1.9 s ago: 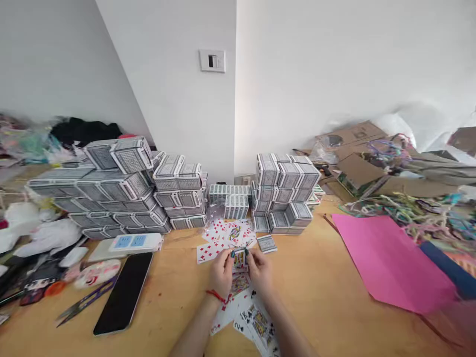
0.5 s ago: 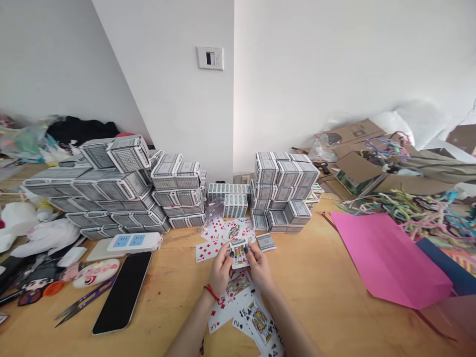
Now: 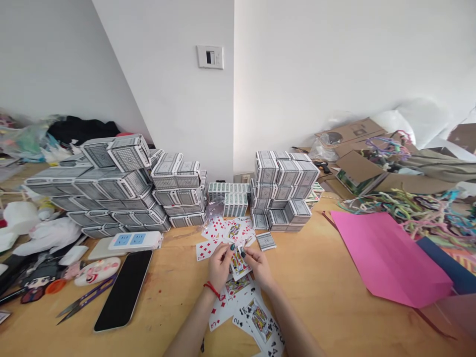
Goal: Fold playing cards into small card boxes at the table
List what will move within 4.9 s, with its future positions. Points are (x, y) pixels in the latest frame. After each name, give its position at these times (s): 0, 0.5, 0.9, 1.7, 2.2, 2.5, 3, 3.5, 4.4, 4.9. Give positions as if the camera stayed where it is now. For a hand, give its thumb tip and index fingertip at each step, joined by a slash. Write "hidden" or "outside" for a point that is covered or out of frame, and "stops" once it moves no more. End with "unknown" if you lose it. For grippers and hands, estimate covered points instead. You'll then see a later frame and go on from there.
playing cards folded into a small box: (238, 263) (238, 264) (239, 268) (245, 265) (233, 260) (236, 256) (243, 256) (236, 249) (237, 258) (237, 258)
left hand: (232, 249)/(235, 251) (232, 250)/(236, 253) (236, 253)/(240, 246) (242, 262)/(248, 249) (229, 251)/(233, 242) (230, 251)/(228, 245) (235, 254)/(237, 249) (229, 247)/(228, 248) (233, 251)/(234, 248) (232, 252)/(232, 251)
right hand: (242, 255)/(235, 252) (242, 253)/(235, 256) (240, 254)/(235, 261) (245, 252)/(240, 256) (237, 258)/(237, 258) (242, 251)/(242, 253) (248, 248)/(250, 250) (243, 252)/(241, 248) stops

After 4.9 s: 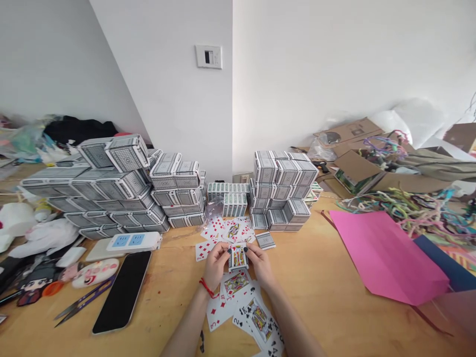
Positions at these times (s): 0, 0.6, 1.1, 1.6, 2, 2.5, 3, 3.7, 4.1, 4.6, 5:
right hand: (245, 249)/(238, 247) (246, 250)/(241, 248) (247, 251)/(244, 253) (247, 252)/(243, 249) (247, 254)/(243, 252) (249, 252)/(246, 251) (243, 249)/(245, 258) (243, 249)/(240, 253) (242, 252)/(238, 254) stops

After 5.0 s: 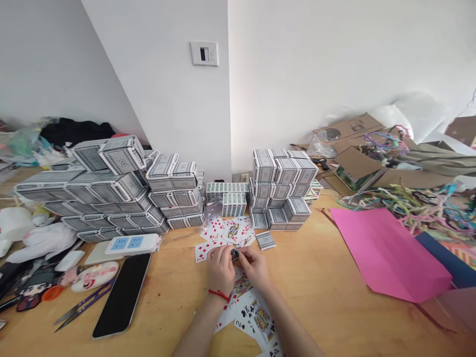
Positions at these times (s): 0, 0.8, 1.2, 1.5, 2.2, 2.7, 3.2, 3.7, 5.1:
playing cards folded into a small box: (236, 259) (236, 259) (230, 266) (229, 257) (234, 250) (237, 255) (235, 248) (243, 248) (241, 245)
left hand: (230, 255)/(237, 250) (235, 252)/(234, 255) (229, 250)/(226, 263) (223, 246)/(224, 254) (225, 251)/(228, 237) (230, 250)/(232, 243) (217, 246)/(216, 240) (239, 268)/(243, 265) (234, 256)/(238, 240)
right hand: (239, 254)/(234, 255) (240, 255)/(236, 257) (235, 260)/(234, 263) (237, 254)/(238, 254) (243, 248)/(239, 248) (245, 250)/(240, 250) (244, 248)/(236, 249) (248, 246)/(247, 250) (240, 253)/(246, 236)

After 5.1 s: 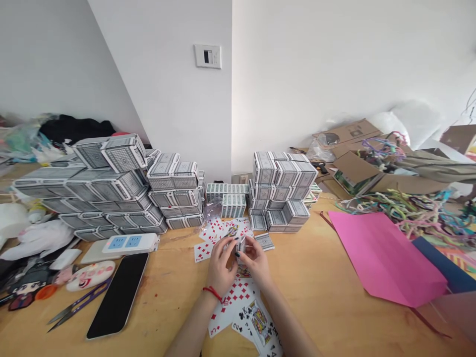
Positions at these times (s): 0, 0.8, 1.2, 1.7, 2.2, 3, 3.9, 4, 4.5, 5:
left hand: (232, 257)/(237, 241) (236, 260)/(237, 241) (237, 261)/(236, 242) (239, 265)/(237, 244) (237, 256)/(234, 238) (233, 262)/(237, 250) (239, 269)/(238, 245) (239, 268)/(238, 245) (237, 266)/(236, 243) (235, 266)/(234, 243)
right hand: (239, 254)/(245, 237) (243, 251)/(242, 243) (241, 253)/(243, 244) (239, 256)/(237, 249) (240, 254)/(246, 240) (236, 260)/(247, 236) (249, 254)/(246, 237) (248, 251)/(246, 236) (244, 250)/(240, 240) (244, 251)/(239, 240)

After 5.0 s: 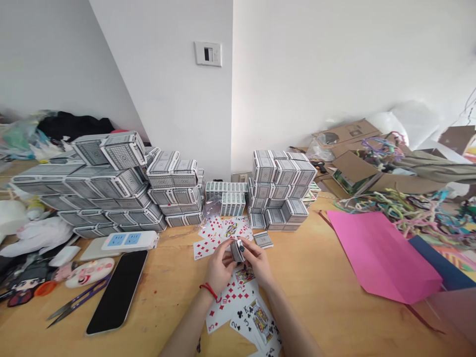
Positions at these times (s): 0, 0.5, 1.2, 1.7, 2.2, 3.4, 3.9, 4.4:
left hand: (234, 264)/(233, 241) (233, 264)/(234, 241) (233, 264)/(235, 241) (232, 264)/(234, 241) (232, 264)/(239, 244) (231, 260)/(236, 241) (233, 257)/(235, 246) (233, 253)/(232, 257)
right hand: (243, 249)/(238, 238) (242, 249)/(242, 236) (245, 247)/(240, 238) (244, 248)/(239, 241) (246, 247)/(242, 243) (241, 252)/(239, 244) (235, 258)/(235, 262) (231, 267)/(234, 269)

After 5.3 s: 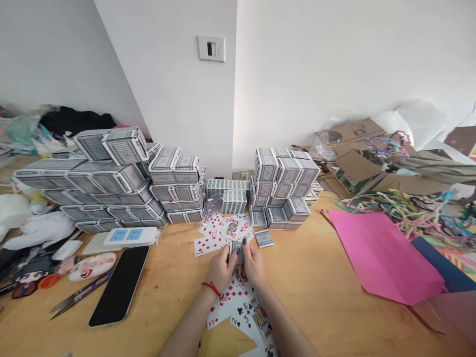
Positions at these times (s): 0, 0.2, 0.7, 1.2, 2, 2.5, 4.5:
left hand: (235, 253)/(233, 261) (237, 254)/(235, 263) (235, 251)/(233, 260) (234, 251)/(233, 262) (231, 250)/(233, 262) (224, 245)/(232, 256) unknown
right hand: (244, 243)/(241, 259) (245, 242)/(243, 259) (241, 251)/(239, 260) (242, 250)/(238, 264) (241, 248)/(236, 260) (243, 247)/(237, 257) (266, 238)/(272, 238)

